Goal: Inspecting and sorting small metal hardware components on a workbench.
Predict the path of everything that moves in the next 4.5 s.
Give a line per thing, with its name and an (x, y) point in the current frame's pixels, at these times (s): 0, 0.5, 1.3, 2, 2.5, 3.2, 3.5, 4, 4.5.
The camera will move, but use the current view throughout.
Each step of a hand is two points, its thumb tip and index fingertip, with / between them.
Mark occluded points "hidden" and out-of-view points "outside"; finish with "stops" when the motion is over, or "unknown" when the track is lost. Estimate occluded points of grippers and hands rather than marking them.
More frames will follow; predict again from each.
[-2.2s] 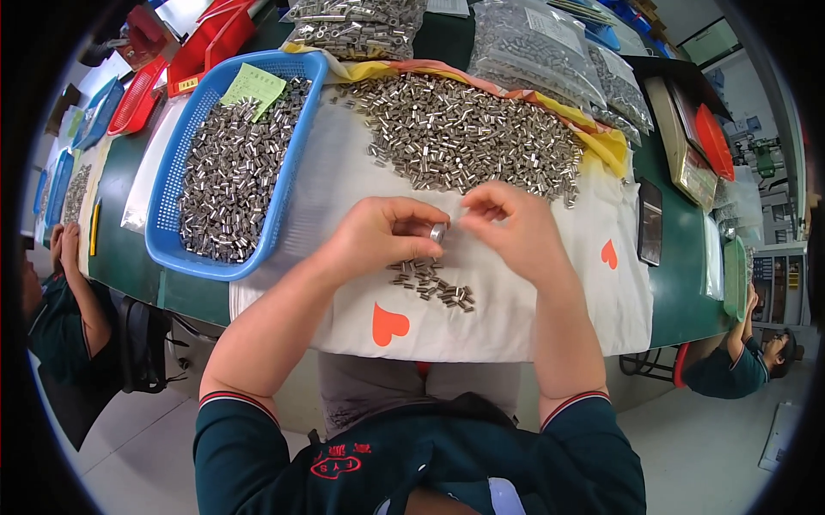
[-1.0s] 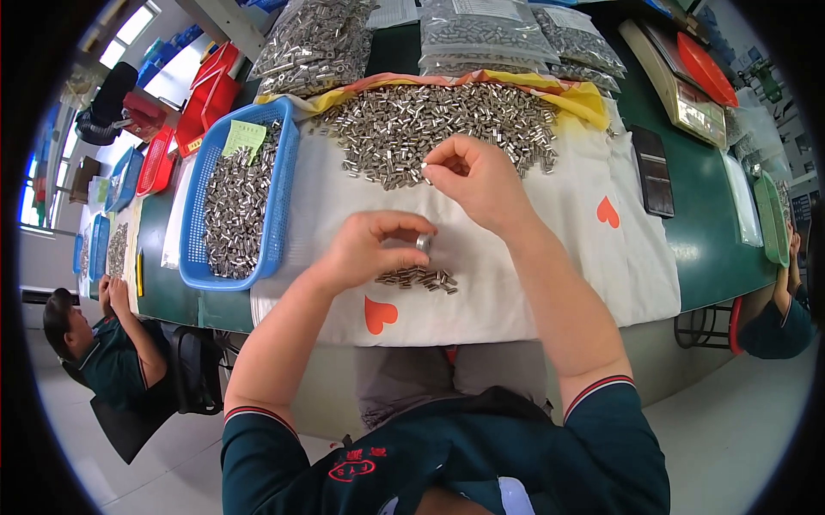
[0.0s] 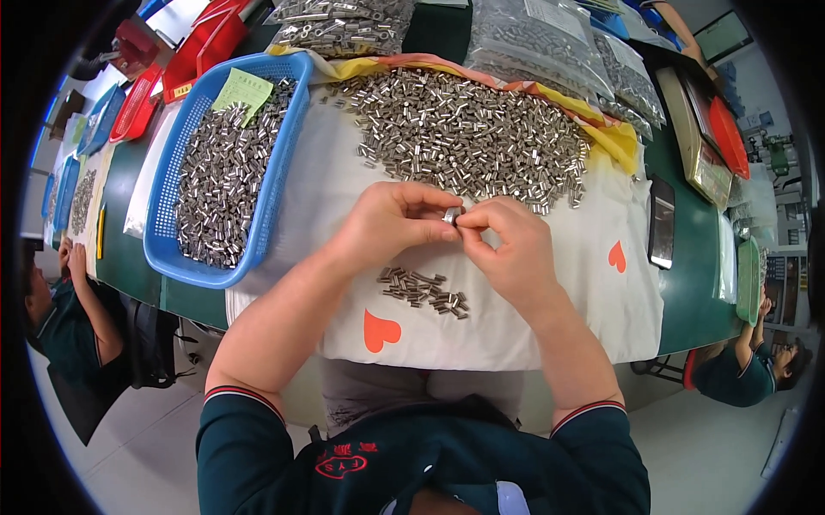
round steel ring gauge: (452, 215) (463, 266) (457, 218) (458, 253) (458, 221) (456, 235) (460, 250) (459, 225) (460, 218)
small metal sleeve: hidden (489, 201) (465, 221) hidden hidden hidden hidden hidden hidden
small metal sleeve: hidden hidden hidden (498, 211) (469, 224) hidden hidden hidden hidden
small metal sleeve: hidden hidden hidden hidden hidden hidden (501, 210) (466, 226) hidden
left hand: (448, 233)/(454, 204) (453, 285)/(467, 255) (455, 236)/(463, 208) (454, 273)/(464, 246) (456, 238)/(462, 209) (459, 251)/(465, 223) (453, 270)/(466, 241) (454, 241)/(462, 210) (457, 235)/(460, 209)
right hand: (468, 228)/(470, 224) (491, 213)/(498, 206) (474, 231)/(477, 224) (512, 218)/(513, 211) (483, 233)/(484, 222) (477, 238)/(478, 224) (514, 220)/(516, 211) (479, 236)/(479, 227) (473, 233)/(477, 231)

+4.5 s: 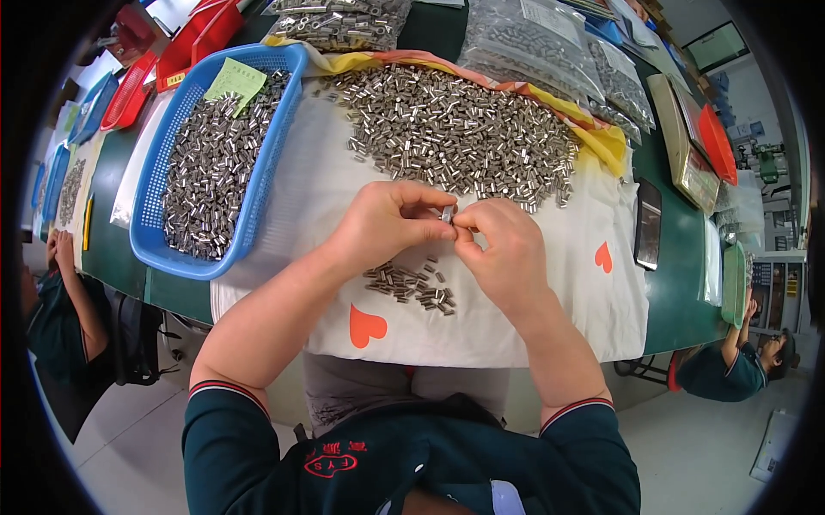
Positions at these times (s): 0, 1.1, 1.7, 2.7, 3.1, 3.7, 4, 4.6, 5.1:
round steel ring gauge: (449, 214) (449, 252) (448, 230) (448, 221) (450, 277) (445, 220) (446, 217) (448, 233) (452, 230)
small metal sleeve: hidden hidden (474, 214) (456, 225) hidden hidden hidden hidden hidden
small metal sleeve: hidden hidden hidden hidden (485, 205) (469, 210) (453, 220) hidden hidden
left hand: (445, 231)/(449, 205) (442, 271)/(455, 245) (446, 247)/(455, 221) (449, 239)/(454, 212) (443, 300)/(455, 271) (443, 240)/(453, 211) (444, 231)/(450, 204) (447, 251)/(452, 226) (446, 251)/(458, 222)
right hand: (462, 229)/(465, 227) (488, 218)/(490, 218) (490, 217)/(485, 214) (466, 232)/(466, 222) (496, 211)/(496, 206) (477, 219)/(478, 213) (463, 229)/(464, 222) (468, 236)/(469, 222) (482, 213)/(483, 207)

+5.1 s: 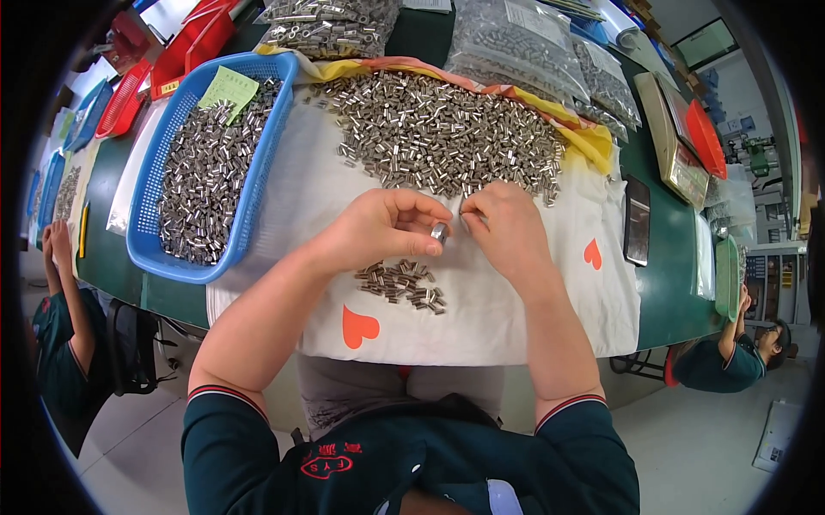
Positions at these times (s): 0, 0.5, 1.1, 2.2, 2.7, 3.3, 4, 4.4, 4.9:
round steel ring gauge: (440, 232) (436, 221) (433, 221) (435, 220) (433, 217) (437, 255) (433, 218) (433, 217) (434, 234)
small metal sleeve: (462, 212) (441, 225) (439, 226) hidden hidden hidden hidden hidden hidden
small metal sleeve: hidden hidden hidden hidden hidden (466, 202) (441, 220) (439, 220) hidden
left hand: (434, 252)/(445, 224) (435, 237)/(438, 211) (434, 238)/(437, 211) (432, 238)/(440, 208) (434, 236)/(439, 209) (427, 278)/(442, 250) (430, 235)/(437, 205) (431, 236)/(437, 207) (433, 249)/(438, 223)
right hand: (469, 215)/(469, 208) (451, 233)/(456, 230) (448, 233)/(453, 226) (454, 228)/(455, 223) (447, 232)/(452, 222) (475, 209)/(476, 204) (452, 229)/(450, 221) (449, 228)/(449, 223) (452, 237)/(453, 226)

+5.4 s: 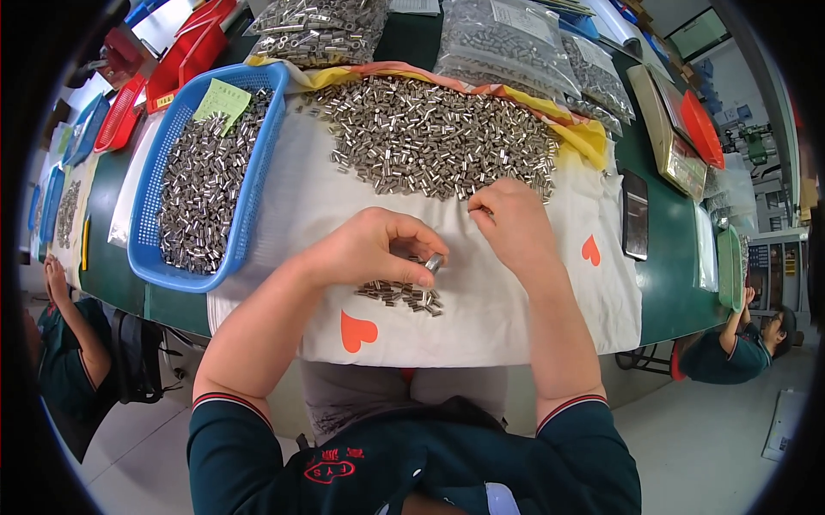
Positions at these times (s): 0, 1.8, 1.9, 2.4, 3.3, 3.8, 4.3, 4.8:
round steel ring gauge: (433, 263) (431, 249) (430, 249) (428, 223) (435, 271) (429, 225) (425, 221) (433, 260)
small metal sleeve: hidden (476, 206) (475, 207) (436, 224) hidden hidden hidden hidden
left hand: (424, 284)/(436, 256) (427, 271)/(439, 244) (427, 268)/(437, 240) (425, 240)/(433, 209) (424, 291)/(439, 262) (427, 241)/(433, 213) (426, 239)/(430, 210) (425, 279)/(438, 251)
right hand: (477, 211)/(479, 208) (492, 212)/(488, 210) (490, 210)/(488, 208) (447, 231)/(445, 224) (474, 212)/(480, 209) (446, 235)/(446, 226) (443, 234)/(448, 229) (492, 207)/(493, 200)

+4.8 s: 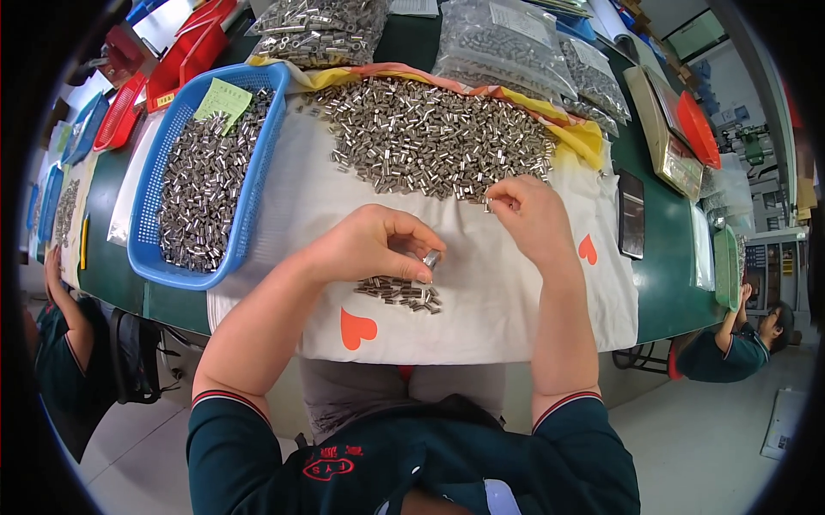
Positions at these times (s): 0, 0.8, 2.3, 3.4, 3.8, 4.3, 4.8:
round steel ring gauge: (431, 259) (426, 222) (426, 235) (422, 233) (427, 200) (540, 276) (534, 303)
small metal sleeve: (487, 206) (432, 225) hidden hidden hidden hidden hidden
left hand: (423, 277)/(435, 249) (425, 238)/(429, 212) (426, 250)/(432, 222) (421, 247)/(430, 217) (415, 204)/(429, 174) (529, 276)/(543, 248) (525, 307)/(532, 275)
right hand: (489, 206)/(490, 199) (439, 234)/(444, 229) (440, 236)/(446, 224) (430, 237)/(434, 220) (459, 206)/(452, 187) (545, 295)/(564, 277) (542, 320)/(552, 302)

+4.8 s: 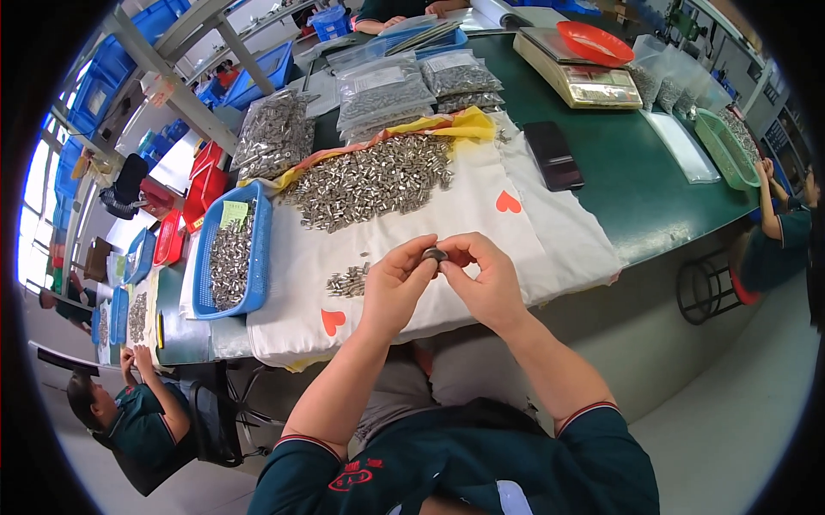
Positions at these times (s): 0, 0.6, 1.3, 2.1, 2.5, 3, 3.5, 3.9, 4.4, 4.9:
round steel ring gauge: (434, 255) (500, 162) (506, 153) (514, 161) (507, 161) (507, 123) (499, 121) (500, 121) (496, 114) (491, 106)
left hand: (430, 261)/(432, 237) (493, 171)/(498, 166) (501, 158)/(504, 155) (509, 163)/(510, 158) (509, 166)/(504, 159) (511, 136)/(510, 121) (501, 132)/(497, 124) (502, 134)/(496, 125) (498, 138)/(496, 129) (487, 109)/(489, 111)
right hand: (446, 265)/(442, 246) (507, 171)/(501, 155) (513, 158)/(509, 149) (517, 166)/(511, 161) (506, 169)/(504, 168) (502, 121)/(505, 127) (515, 116)/(506, 112) (513, 126)/(502, 121) (514, 125)/(504, 116) (500, 115)/(498, 107)

